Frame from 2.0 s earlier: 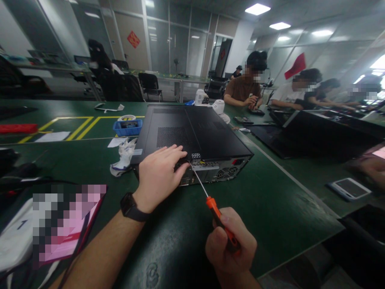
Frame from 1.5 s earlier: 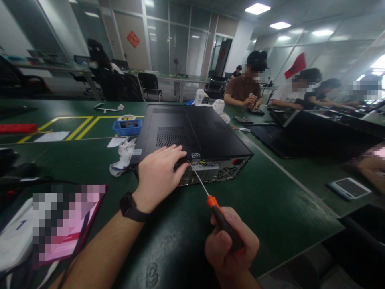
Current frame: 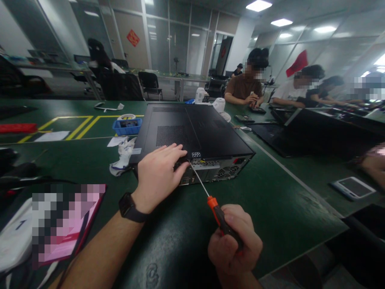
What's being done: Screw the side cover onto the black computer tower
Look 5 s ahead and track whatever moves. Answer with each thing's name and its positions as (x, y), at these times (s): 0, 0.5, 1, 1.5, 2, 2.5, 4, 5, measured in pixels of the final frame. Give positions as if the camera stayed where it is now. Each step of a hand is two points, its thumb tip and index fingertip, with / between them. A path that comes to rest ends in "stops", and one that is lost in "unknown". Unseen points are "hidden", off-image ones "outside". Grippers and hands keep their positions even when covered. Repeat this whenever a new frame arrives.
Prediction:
right hand: (226, 236)/(228, 219) (227, 237)/(227, 220) (223, 234)/(225, 220) (224, 234)/(228, 221) (225, 239)/(226, 221) (222, 237)/(227, 219) (221, 237)/(230, 221) (218, 232)/(220, 216)

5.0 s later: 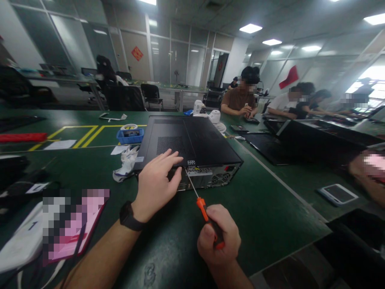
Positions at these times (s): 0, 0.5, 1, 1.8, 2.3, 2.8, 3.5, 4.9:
orange and black screwdriver: (202, 204) (198, 203) (193, 207) (188, 210) stops
left hand: (179, 168)/(182, 159) (210, 222)/(203, 242) (201, 232)/(203, 238) (192, 229)/(202, 238) (193, 241)/(199, 244) (193, 234)/(202, 233) (192, 238)/(198, 236) (192, 234)/(199, 235)
right hand: (206, 226)/(208, 213) (207, 245)/(201, 210) (218, 145)/(220, 151) (206, 137)/(210, 147) (205, 138)/(208, 147) stops

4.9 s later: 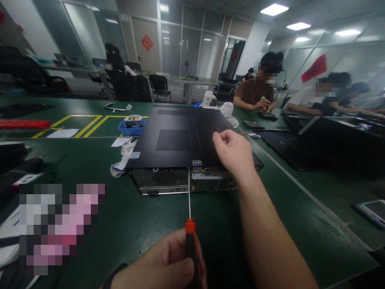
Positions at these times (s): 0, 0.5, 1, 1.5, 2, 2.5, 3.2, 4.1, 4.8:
left hand: (193, 269)/(203, 263) (192, 266)/(209, 264) (190, 266)/(202, 266) (194, 278)/(201, 265) (193, 263)/(210, 259) (190, 273)/(198, 268) (191, 274)/(199, 266) (193, 280)/(204, 268) (194, 279)/(200, 267)

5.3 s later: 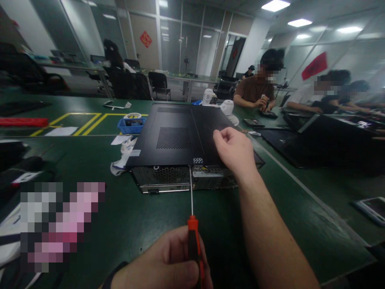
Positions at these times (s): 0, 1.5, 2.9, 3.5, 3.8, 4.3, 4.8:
left hand: (196, 272)/(206, 258) (195, 267)/(210, 259) (196, 268)/(208, 261) (195, 271)/(208, 261) (197, 269)/(210, 259) (196, 280)/(201, 266) (195, 275)/(213, 265)

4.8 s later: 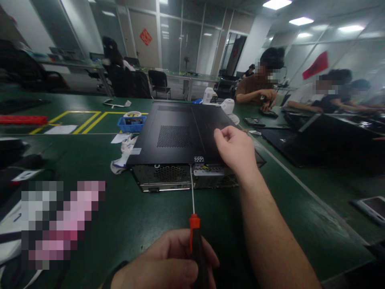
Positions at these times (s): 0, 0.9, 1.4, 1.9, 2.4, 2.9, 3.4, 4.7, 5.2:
left hand: (197, 273)/(214, 264) (198, 272)/(211, 265) (199, 268)/(213, 260) (199, 275)/(207, 263) (199, 280)/(202, 263) (200, 276)/(209, 261) (197, 270)/(213, 257) (199, 274)/(206, 265) (201, 278)/(205, 262)

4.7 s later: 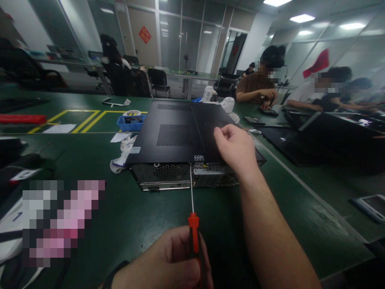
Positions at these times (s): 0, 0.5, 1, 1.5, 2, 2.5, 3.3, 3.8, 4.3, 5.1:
orange and black screwdriver: (194, 222) (193, 223) (195, 223) (199, 223) (210, 220) (206, 221) stops
left hand: (199, 272)/(206, 264) (201, 277)/(205, 260) (201, 281)/(212, 271) (204, 275)/(224, 263) (222, 267)/(235, 259) (212, 270)/(232, 264) (215, 284)/(230, 264) (210, 272)/(228, 261) (211, 263)/(220, 259) (213, 273)/(229, 260)

